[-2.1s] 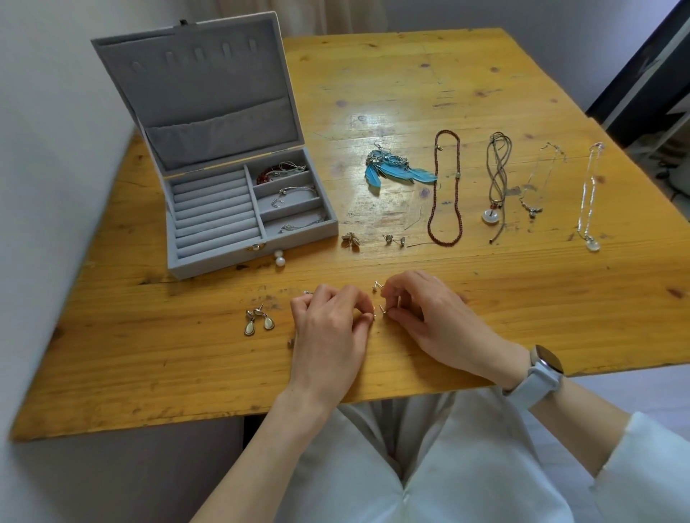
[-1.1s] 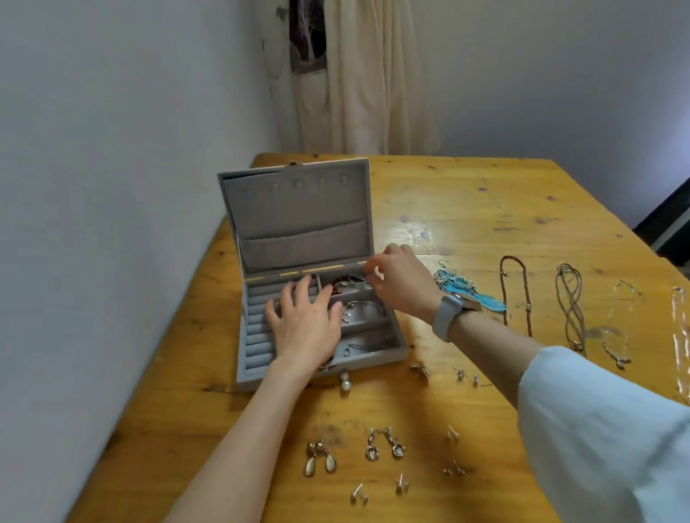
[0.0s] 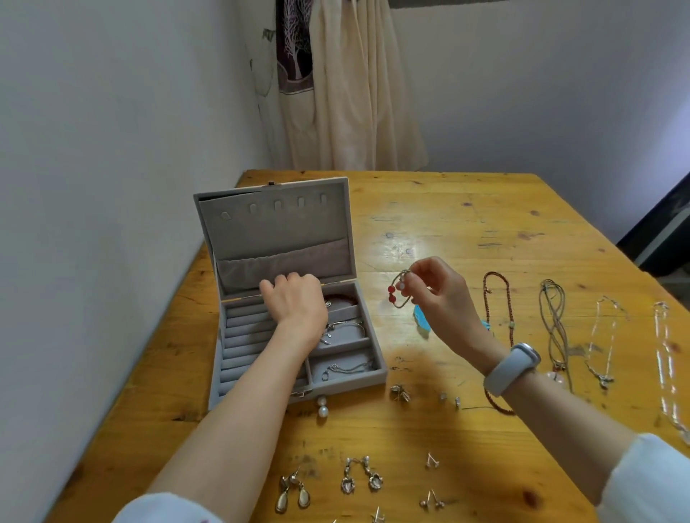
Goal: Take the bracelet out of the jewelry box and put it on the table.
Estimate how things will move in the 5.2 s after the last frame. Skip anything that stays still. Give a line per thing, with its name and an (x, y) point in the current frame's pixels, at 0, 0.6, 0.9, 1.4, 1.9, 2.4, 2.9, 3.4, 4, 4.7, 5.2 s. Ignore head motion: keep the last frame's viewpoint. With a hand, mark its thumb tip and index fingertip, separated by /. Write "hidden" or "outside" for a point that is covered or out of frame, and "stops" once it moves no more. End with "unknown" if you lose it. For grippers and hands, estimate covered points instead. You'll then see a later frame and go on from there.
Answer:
pale cord bracelet with red beads: (400, 289) (432, 316) (434, 323) (520, 448) (568, 504) (559, 492) (550, 481) (530, 474) stops
red bead bracelet: (340, 301) (346, 304) (347, 307) (447, 357) (542, 448) (650, 488) (604, 507) hidden hidden hidden (587, 505)
silver bangle bracelet: (343, 330) (343, 330) (343, 330) (343, 330) (343, 330) (343, 330) (343, 330) (343, 330) (343, 330) (342, 321) (395, 324)
left hand: (309, 291)/(308, 286) (341, 312)/(341, 300) (341, 307)/(342, 299) (436, 333)/(450, 336) (543, 416)/(553, 410) outside/(596, 461) outside/(557, 437) (479, 400)/(478, 362) (316, 338)/(296, 306) (312, 321)/(311, 299) (320, 312)/(332, 307)
right hand: (404, 275)/(404, 277) (439, 301)/(440, 305) (442, 308)/(443, 312) (527, 425)/(524, 432) (556, 440)/(542, 431) (668, 457)/(640, 444) (611, 518)/(571, 431) (532, 409)/(510, 374) (355, 320)/(356, 312) (362, 306)/(360, 305) (411, 301)/(409, 305)

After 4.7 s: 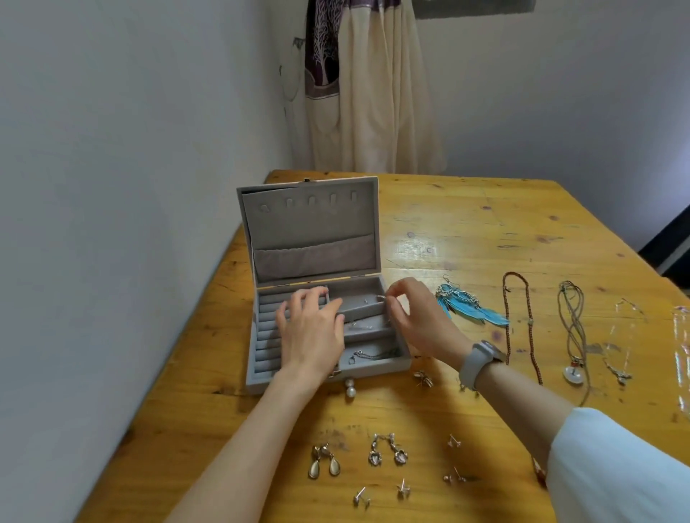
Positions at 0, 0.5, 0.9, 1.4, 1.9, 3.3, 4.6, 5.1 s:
silver bangle bracelet: (370, 310) (422, 313) (423, 318) (439, 316) (504, 359) outside hidden hidden
left hand: (341, 308)/(340, 289) (348, 301)/(359, 298) (347, 299)/(353, 298) (350, 299)/(352, 297) (354, 301)/(352, 300) outside (324, 330)/(321, 303) (324, 330)/(320, 304)
right hand: (388, 297)/(385, 297) (436, 293)/(433, 297) (436, 299)/(433, 303) (437, 303)/(429, 296) (503, 332)/(491, 330) outside (370, 341)/(370, 343) (372, 341)/(375, 345)

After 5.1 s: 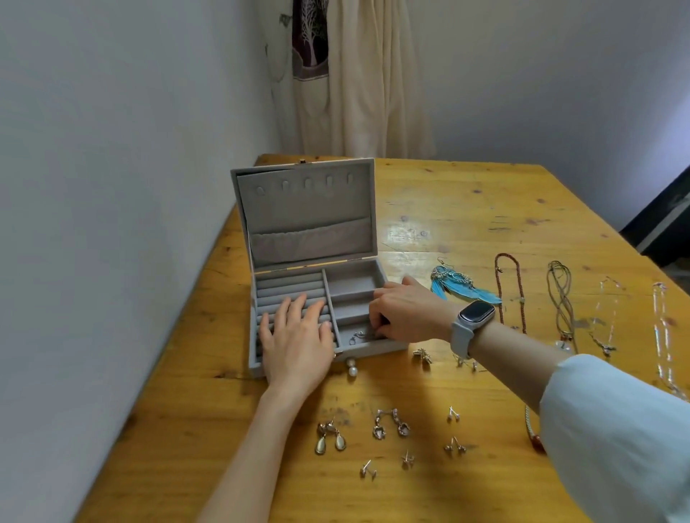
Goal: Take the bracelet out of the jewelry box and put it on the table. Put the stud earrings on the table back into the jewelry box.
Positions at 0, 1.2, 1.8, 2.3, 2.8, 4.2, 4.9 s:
thin silver chain bracelet: (364, 336) (615, 340) outside outside outside outside outside
left hand: (324, 313)/(318, 287) (594, 351)/(599, 353) outside outside outside (353, 378)/(357, 360) (346, 381)/(350, 360)
right hand: (371, 322)/(374, 326) (623, 328)/(619, 325) outside outside outside (429, 375)/(418, 368) (366, 357)/(369, 348)

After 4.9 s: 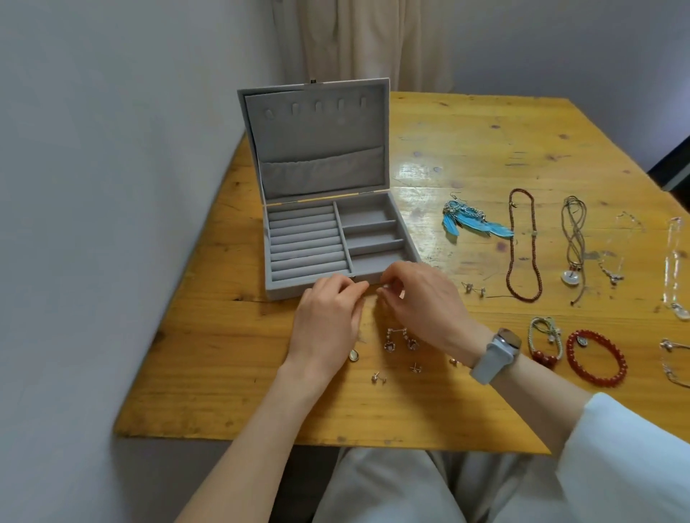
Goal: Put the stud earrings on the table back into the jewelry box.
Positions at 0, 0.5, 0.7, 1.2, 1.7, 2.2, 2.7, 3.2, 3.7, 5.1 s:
white pearl stud earring: hidden hidden hidden hidden (346, 230) (289, 206) (284, 215) stops
gold flower stud earring: (427, 282) (427, 282) (427, 282) (427, 282) (427, 282) (427, 282) (427, 282) (427, 282) (424, 286) (303, 216)
gold flower stud earring: (434, 286) (434, 286) (434, 286) (434, 286) (434, 286) (434, 286) (434, 286) (434, 286) (433, 284) (392, 228)
left hand: (358, 304)/(363, 285) (359, 310)/(358, 299) (352, 313)/(355, 301) (302, 238)/(305, 220) (278, 218)/(279, 210) (272, 232)/(272, 216) (271, 235)/(271, 224) (349, 239)/(353, 225) (412, 281)/(419, 267) (303, 218)/(300, 204)
right hand: (378, 281)/(381, 275) (391, 262)/(388, 257) (388, 262)/(386, 256) (366, 244)/(362, 238) (344, 228)/(340, 223) (295, 205)/(291, 200) (291, 209)/(283, 203) (398, 218)/(386, 216) (432, 276)/(430, 266) (389, 230)/(380, 220)

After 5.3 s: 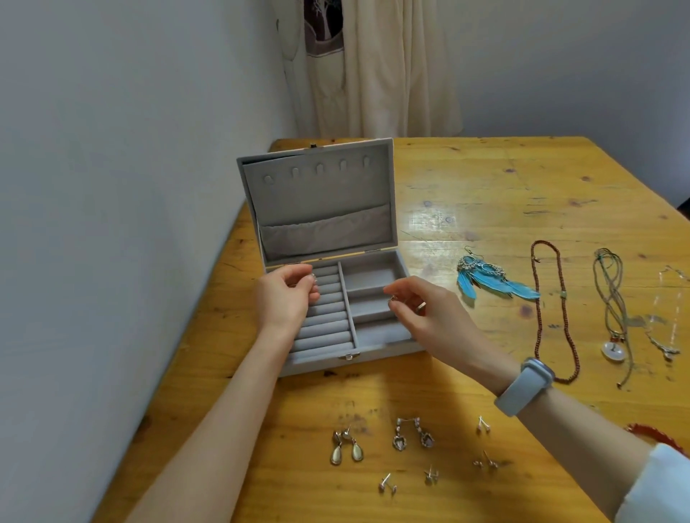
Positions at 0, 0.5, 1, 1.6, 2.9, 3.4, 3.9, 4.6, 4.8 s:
gold flower stud earring: (313, 274) (321, 271) (330, 268) hidden (319, 272) stops
gold flower stud earring: (392, 299) (392, 296) (390, 298) (385, 293) (326, 271) stops
teardrop pearl earring: (336, 453) (336, 453) (336, 453) (336, 453) (336, 453) (336, 453) (335, 450) (265, 359) (251, 347)
teardrop pearl earring: (357, 450) (357, 450) (357, 450) (357, 450) (357, 450) (357, 450) (355, 449) (322, 363) (299, 402)
left hand: (307, 273)/(307, 262) (318, 268)/(319, 268) (320, 263)/(322, 251) (325, 270)/(329, 257) (315, 272)/(314, 258) (317, 306)/(321, 283) (331, 432)/(336, 411) (262, 352)/(261, 348) (244, 340)/(243, 336)
right hand: (389, 299)/(379, 289) (388, 298)/(379, 286) (386, 299)/(378, 287) (383, 292)/(376, 280) (329, 270)/(328, 261) (362, 310)/(350, 303) (338, 431)/(331, 416) (323, 349)/(315, 348) (294, 387)/(288, 389)

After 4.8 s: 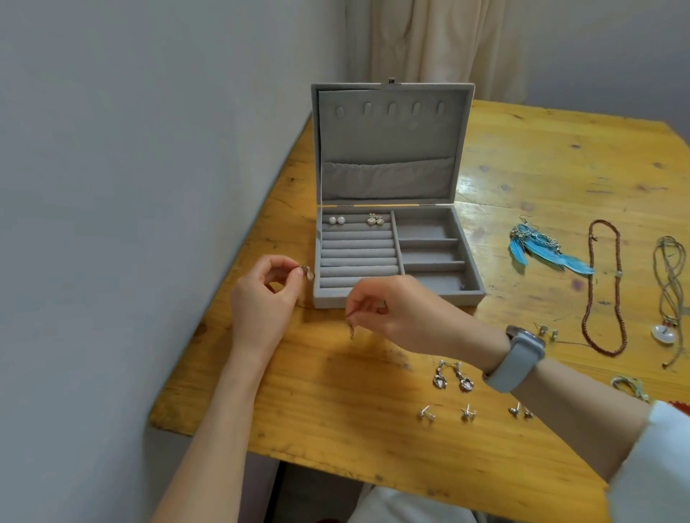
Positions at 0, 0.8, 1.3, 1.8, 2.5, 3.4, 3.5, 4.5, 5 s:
teardrop pearl earring: (308, 273) (302, 271) (302, 271) (303, 272) (303, 273) (301, 273) (304, 269) (354, 250) (340, 284)
teardrop pearl earring: (351, 329) (334, 275) (331, 271) (332, 272) (331, 268) (327, 266) stops
left hand: (301, 267)/(302, 262) (297, 268)/(299, 263) (296, 267)/(299, 263) (295, 268)/(300, 263) (296, 268)/(299, 264) (295, 266)/(299, 257) (300, 263)/(304, 256) (326, 265)/(330, 249) (318, 267)/(324, 252)
right hand: (348, 315)/(342, 316) (325, 254)/(324, 264) (326, 247)/(324, 260) (325, 245)/(324, 261) (336, 246)/(336, 249) (336, 257)/(323, 252) (327, 256)/(317, 251) (355, 235)/(341, 232) (336, 269)/(331, 268)

